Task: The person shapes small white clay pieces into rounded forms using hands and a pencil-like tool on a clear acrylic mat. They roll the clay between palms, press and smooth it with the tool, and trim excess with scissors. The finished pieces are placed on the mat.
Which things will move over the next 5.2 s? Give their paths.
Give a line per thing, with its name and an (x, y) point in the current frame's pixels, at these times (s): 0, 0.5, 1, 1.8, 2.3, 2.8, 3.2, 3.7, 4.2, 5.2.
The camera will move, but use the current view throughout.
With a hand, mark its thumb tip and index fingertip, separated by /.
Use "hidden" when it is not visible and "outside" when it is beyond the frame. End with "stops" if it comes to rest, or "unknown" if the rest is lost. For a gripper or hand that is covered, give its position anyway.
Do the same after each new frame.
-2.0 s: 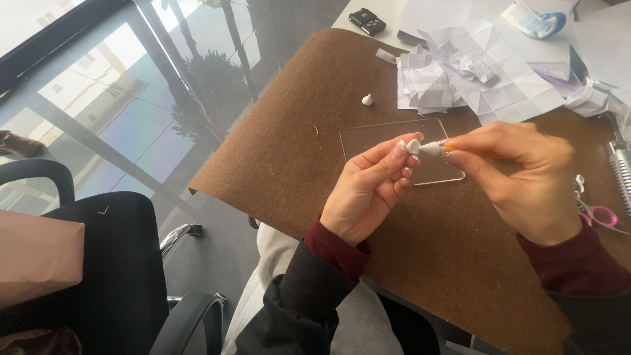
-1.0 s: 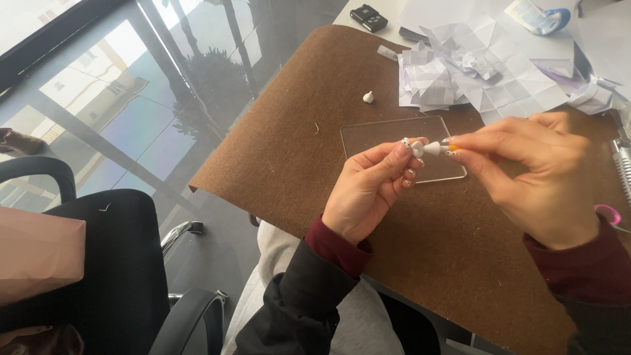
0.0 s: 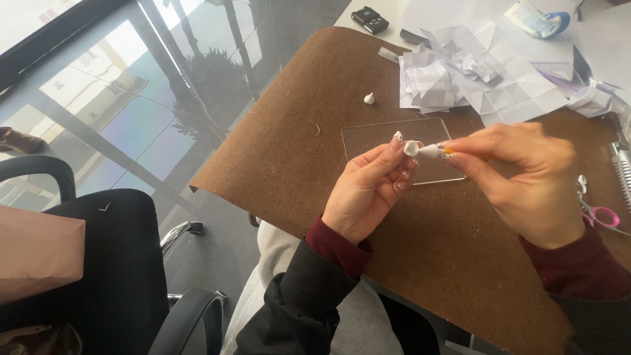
small hollowed white clay piece: (411, 149) (411, 151) (410, 149) (413, 149) (401, 149) (356, 79) (362, 56) (414, 144) (405, 155) (405, 155)
orange sculpting tool with white tips: (475, 152) (472, 153) (481, 147) (471, 153) (505, 142) (460, 147) (475, 143) (479, 149) stops
pink-handled scissors: (586, 207) (586, 207) (586, 207) (586, 207) (586, 207) (586, 207) (586, 207) (586, 207) (548, 173) (591, 146)
left hand: (398, 142)/(416, 146) (398, 142)/(409, 148) (397, 140)/(401, 156) (399, 141)/(411, 148) (393, 134)/(391, 161) (364, 62)/(351, 85) (367, 37)/(353, 57) (428, 138)/(415, 144) (394, 87)/(386, 86) (369, 100)/(373, 91)
right hand: (444, 154)/(446, 150) (443, 156)/(445, 149) (452, 146)/(456, 142) (446, 149)/(449, 146) (473, 131)/(475, 130) (434, 151)/(438, 150) (454, 146)/(458, 148) (542, 142)/(545, 133) (568, 207)/(585, 203) (600, 188)/outside

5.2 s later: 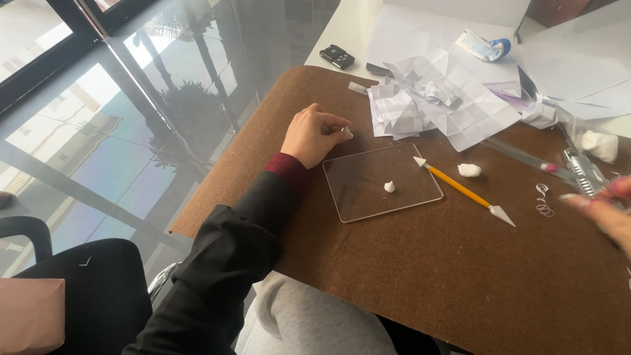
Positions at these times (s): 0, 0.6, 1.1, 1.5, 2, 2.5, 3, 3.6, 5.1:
small white clay teardrop: (347, 131) (348, 134) (360, 118) (377, 146) (382, 150) (384, 148) (386, 146) (382, 145) (364, 171)
pink-handled scissors: (552, 170) (447, 146) (441, 149) (422, 160) (418, 166) (419, 166) (421, 166) (512, 152) (522, 189)
left hand: (349, 135)/(351, 126) (350, 136)/(352, 127) (359, 120)/(360, 117) (379, 154)/(386, 127) (380, 160)/(389, 126) (384, 163)/(390, 127) (387, 159)/(393, 130) (383, 149)/(384, 130) (372, 166)/(370, 161)
right hand: (567, 198)/(602, 200) (453, 188)/(483, 185) (453, 190)/(471, 188) (433, 195)/(461, 190) (435, 200)/(461, 193) (437, 197)/(462, 193) (438, 196)/(462, 203) (524, 179)/(566, 193) (474, 179)/(495, 190)

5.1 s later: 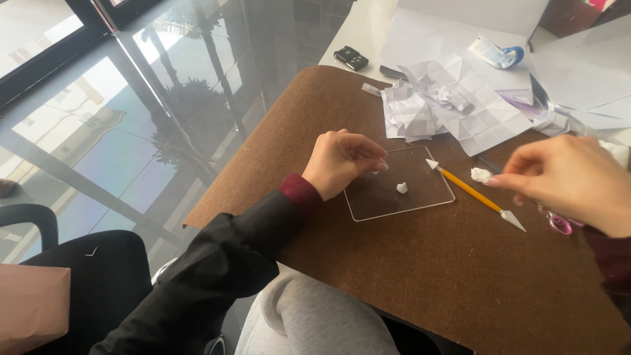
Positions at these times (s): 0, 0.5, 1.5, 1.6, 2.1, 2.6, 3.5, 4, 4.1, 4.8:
small hollowed white clay piece: (402, 187) (402, 187) (402, 187) (401, 187) (408, 180) (408, 179) (381, 161) stops
left hand: (385, 165)/(384, 160) (392, 168)/(380, 162) (391, 175)/(396, 158) (388, 175)/(396, 162) (392, 166)/(383, 170) (378, 152)/(381, 159) (362, 151)/(377, 154) (361, 153)/(377, 157) (356, 154)/(376, 156) (386, 152)/(385, 160)
right hand: (486, 181)/(506, 193) (451, 183)/(475, 197) (404, 190)/(399, 179) (405, 188)/(400, 179) (410, 181)/(407, 174) (410, 181)/(407, 174) (385, 158)/(382, 150) (381, 159)/(380, 155) (382, 159)/(379, 154) (437, 155)/(423, 147)

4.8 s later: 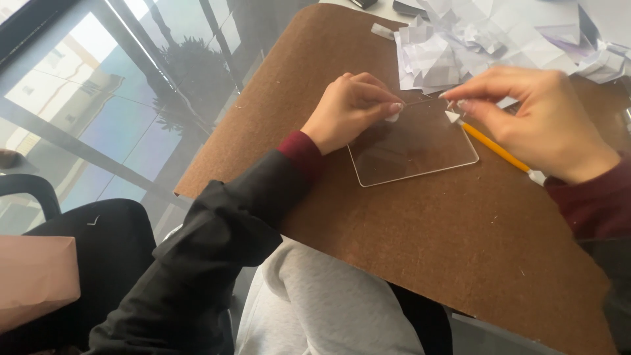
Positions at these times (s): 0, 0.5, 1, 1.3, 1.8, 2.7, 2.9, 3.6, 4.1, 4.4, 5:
small hollowed white clay piece: (392, 116) (392, 124) (395, 127) (383, 129) stops
left hand: (399, 106)/(397, 116) (396, 105)/(406, 98) (402, 127)/(395, 121) (386, 124)/(393, 117) (388, 128)/(392, 125) (388, 133)/(390, 128) (392, 134)/(385, 127) (389, 123)/(386, 126) (388, 148)/(389, 127) (382, 132)/(390, 123) (385, 128)/(390, 125)
right hand: (462, 107)/(445, 98) (459, 118)/(443, 111) (454, 119)/(440, 112) (465, 113)/(453, 105) (461, 117)/(451, 110) (478, 107)/(468, 100) (477, 110)/(467, 101) (491, 112)/(486, 106) (521, 178)/(540, 172) (513, 144)/(524, 137) (576, 140)/(579, 130)

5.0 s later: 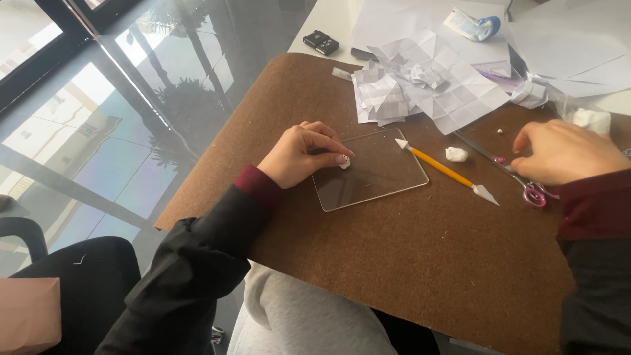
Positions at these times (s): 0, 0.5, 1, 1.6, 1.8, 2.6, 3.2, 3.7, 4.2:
pink-handled scissors: (507, 167) (507, 167) (496, 172) (462, 173) (446, 174) (294, 141) (326, 149) (348, 176) (340, 171)
left hand: (346, 160)/(351, 157) (346, 165)/(350, 157) (326, 166)/(349, 155) (337, 173)/(347, 157) (341, 164)/(350, 143) (314, 110)/(309, 128) (326, 126)/(324, 145) (335, 128)/(337, 128) (349, 153)/(347, 156)
right hand: (518, 162)/(522, 152) (528, 193)/(545, 198) (528, 189)/(541, 197) unknown

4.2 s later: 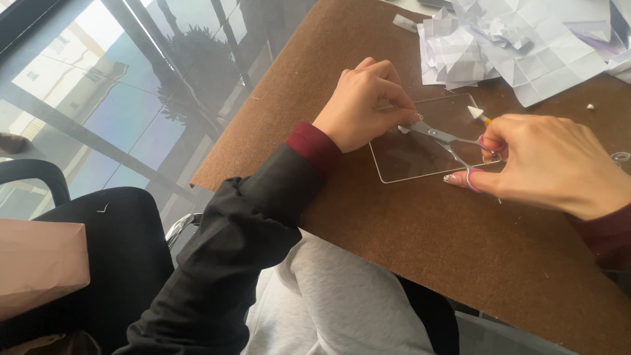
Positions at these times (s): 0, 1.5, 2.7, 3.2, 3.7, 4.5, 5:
pink-handled scissors: (439, 136) outside outside outside outside stops
larger white clay lump: (539, 129) (539, 129) (539, 129) (539, 129) (539, 129) (475, 79) (459, 96)
left hand: (418, 116)/(414, 121) (590, 82)/(600, 91) (586, 88)/(562, 92) (480, 87)/(481, 96) (439, 65)/(442, 61) (465, 87)/(448, 105) (458, 91)/(452, 86)
right hand: (454, 179)/(500, 163) outside outside (608, 229)/outside (582, 149)/(583, 121) (478, 94)/(496, 84) (463, 101)/(458, 82)

